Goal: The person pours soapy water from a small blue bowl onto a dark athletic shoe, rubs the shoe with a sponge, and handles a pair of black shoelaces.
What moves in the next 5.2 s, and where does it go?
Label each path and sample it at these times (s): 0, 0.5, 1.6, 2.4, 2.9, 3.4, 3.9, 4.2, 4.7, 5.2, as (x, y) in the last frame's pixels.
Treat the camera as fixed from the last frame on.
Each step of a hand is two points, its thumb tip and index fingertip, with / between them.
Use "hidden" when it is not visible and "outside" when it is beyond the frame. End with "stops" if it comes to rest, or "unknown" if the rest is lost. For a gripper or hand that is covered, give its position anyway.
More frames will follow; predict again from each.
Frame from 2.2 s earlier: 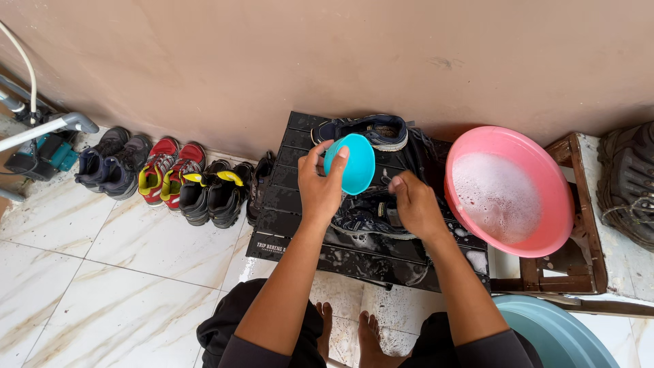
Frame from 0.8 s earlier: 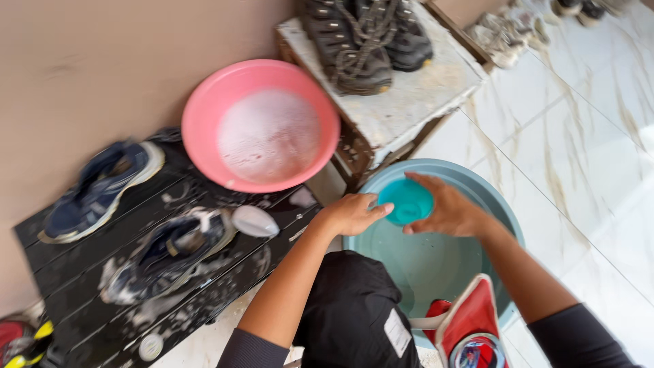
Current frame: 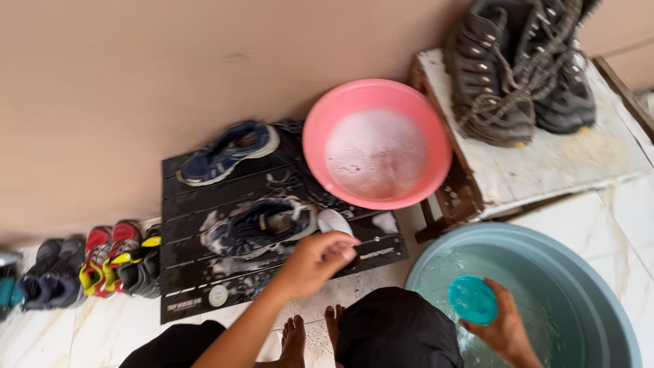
small blue bowl: (472, 300) (436, 215) (252, 191) (381, 196) (482, 281) (441, 316) (485, 262) (394, 205) (322, 190) (321, 186)
navy athletic shoe: (260, 228) (270, 219) (277, 218) (267, 221) (257, 228) (257, 228) (257, 228) (253, 224) (261, 224) (266, 219)
left hand: (353, 253)/(360, 246) (279, 204)/(264, 221) (247, 239)/(246, 207) (279, 234)/(275, 191) (465, 288)/(470, 254) (467, 288)/(471, 263) (297, 235)/(292, 211) (301, 244)/(296, 211) (299, 230)/(292, 207) (245, 227)/(230, 214)
right hand: (461, 323)/(485, 277) (427, 256)/(444, 181) (263, 223)/(248, 155) (380, 236)/(386, 161) (476, 311)/(487, 256) (437, 336)/(454, 300) (477, 297)/(494, 234) (392, 245)/(399, 175) (338, 222)/(323, 159) (324, 216)/(332, 155)

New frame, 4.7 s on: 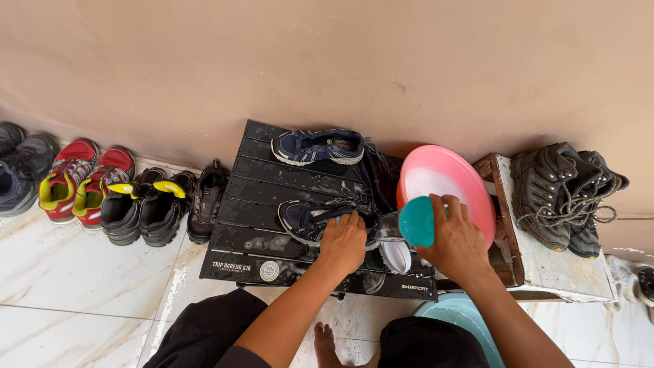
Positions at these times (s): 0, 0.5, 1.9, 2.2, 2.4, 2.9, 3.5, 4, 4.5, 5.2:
small blue bowl: (419, 221) (424, 218) (440, 353) (492, 300) (461, 266) (367, 205) (409, 221) (395, 225) (400, 224) (400, 221)
left hand: (359, 243)/(358, 220) (314, 220)/(299, 202) (357, 249)/(361, 236) (298, 242)/(289, 189) (304, 241)/(292, 187) (341, 246)/(330, 199) (312, 248)/(296, 188) (301, 252)/(288, 186) (289, 205)/(281, 201) (279, 202)/(286, 184)
right hand: (422, 251)/(433, 197) (415, 242)/(444, 198) outside/(453, 337) (483, 331)/(501, 276) (456, 298)/(473, 243) (366, 235)/(380, 179) (394, 241)/(432, 204) (380, 247)/(415, 209) (384, 244)/(421, 209) (383, 243)/(421, 205)

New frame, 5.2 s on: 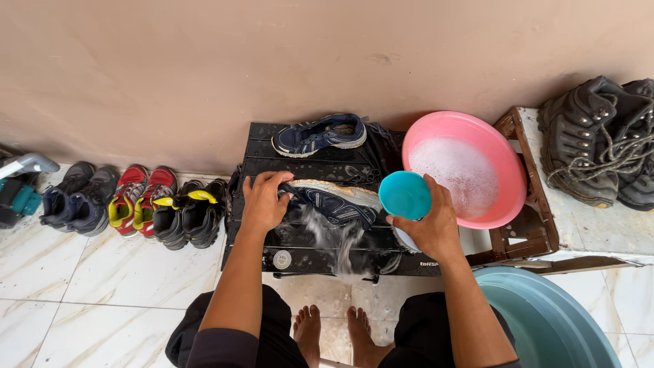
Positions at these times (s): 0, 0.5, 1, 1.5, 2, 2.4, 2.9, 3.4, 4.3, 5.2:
small blue bowl: (406, 195) (402, 204) (394, 204) (394, 203) (407, 196) (435, 196) (586, 322) (467, 336) (463, 214) (331, 175)
left hand: (289, 194)/(292, 177) (287, 216)/(292, 193) (287, 227)/(287, 198) (297, 205)/(295, 190) (278, 194)/(270, 190) (321, 184)/(316, 166) (516, 321)/(521, 302) (501, 334)/(482, 317) (323, 194)/(325, 206) (321, 196)/(310, 195)
right hand: (389, 220)/(427, 176) (385, 226)/(419, 180) (384, 228)/(417, 180) (383, 226)/(417, 180) (386, 224)/(420, 179) (402, 229)/(430, 179) (520, 350)/(540, 310) (460, 356)/(455, 334) (466, 237)/(483, 180) (382, 199)/(396, 146)

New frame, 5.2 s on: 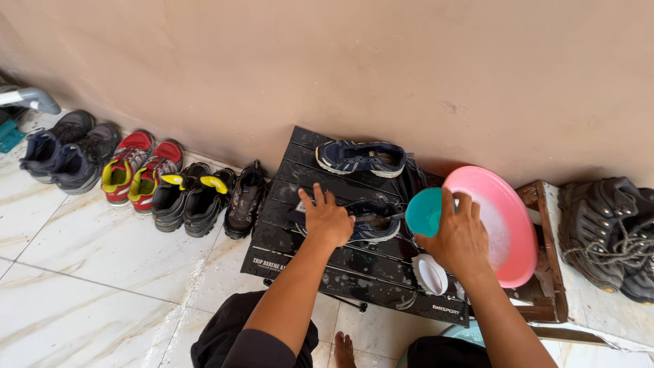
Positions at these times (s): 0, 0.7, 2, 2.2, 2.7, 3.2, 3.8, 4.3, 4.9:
small blue bowl: (427, 213) (434, 228) (453, 224) stops
navy athletic shoe: (358, 221) (351, 222) (350, 213) (361, 209) (374, 194) (371, 190) (353, 202) (348, 227) (341, 222)
left hand: (352, 218)/(337, 213) (331, 211)/(332, 203) (308, 190)/(293, 180) (333, 180)/(318, 163) (348, 189)/(357, 170) (337, 180)/(336, 173) (321, 173)/(321, 152) (339, 221)/(345, 220) (313, 227)/(327, 212)
right hand: (418, 237)/(445, 190) (398, 245)/(414, 218) (396, 224)/(400, 213) (401, 230)/(404, 222) (398, 223)/(406, 209) (396, 225)/(408, 200) (384, 230)/(394, 210) (376, 237)/(377, 228) (347, 245)/(348, 223)

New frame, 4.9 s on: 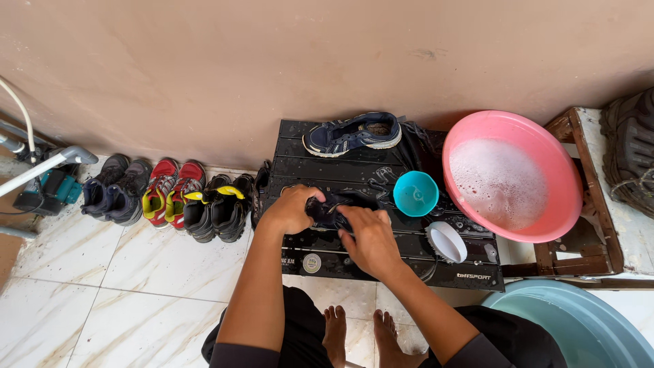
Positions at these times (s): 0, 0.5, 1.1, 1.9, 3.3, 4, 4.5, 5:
small blue bowl: (416, 193) (416, 193) (416, 193) (416, 193) (414, 202) (462, 208) outside (616, 329)
navy athletic shoe: (333, 211) (341, 214) (345, 220) (342, 219) (349, 181) (357, 182) stops
left hand: (309, 221)/(322, 203) (328, 210)/(331, 208) (332, 210)/(330, 203) (313, 239)/(320, 184) (301, 213)/(299, 198) (397, 214)/(392, 191) (589, 330)/(580, 308) (554, 333)/(561, 308)
right hand: (343, 232)/(339, 211) (334, 242)/(330, 242) (355, 210)/(346, 197) (369, 253)/(375, 238) (397, 224)/(430, 179) (418, 231)/(446, 173) outside (537, 348)/(574, 307)

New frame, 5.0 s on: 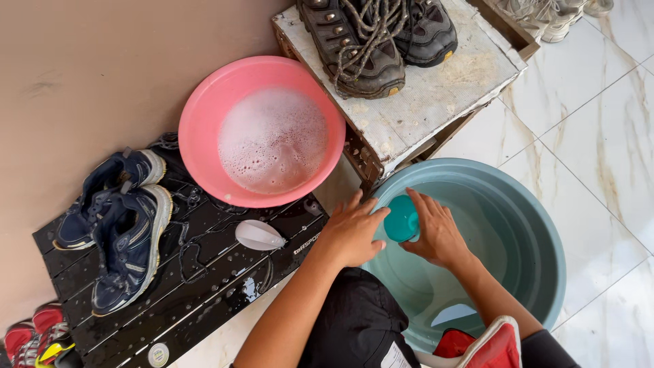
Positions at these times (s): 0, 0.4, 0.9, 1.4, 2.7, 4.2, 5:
small blue bowl: (403, 219) (413, 248) (412, 218) (258, 226) (160, 247) (158, 256) (160, 257)
navy athletic shoe: (131, 248) (131, 248) (131, 248) (130, 246) (151, 238) (69, 259) (60, 272)
left hand: (382, 244)/(384, 210) (380, 255)/(395, 234) (382, 234)/(390, 209) (132, 305)/(128, 283) (163, 291)/(114, 265) (36, 275)/(45, 253) (23, 291)/(32, 267)
right hand: (403, 246)/(406, 191) (410, 269)/(416, 228) (412, 248)/(423, 192) (286, 262)/(260, 184) (178, 274)/(176, 198) (177, 281)/(166, 206) (178, 283)/(166, 208)

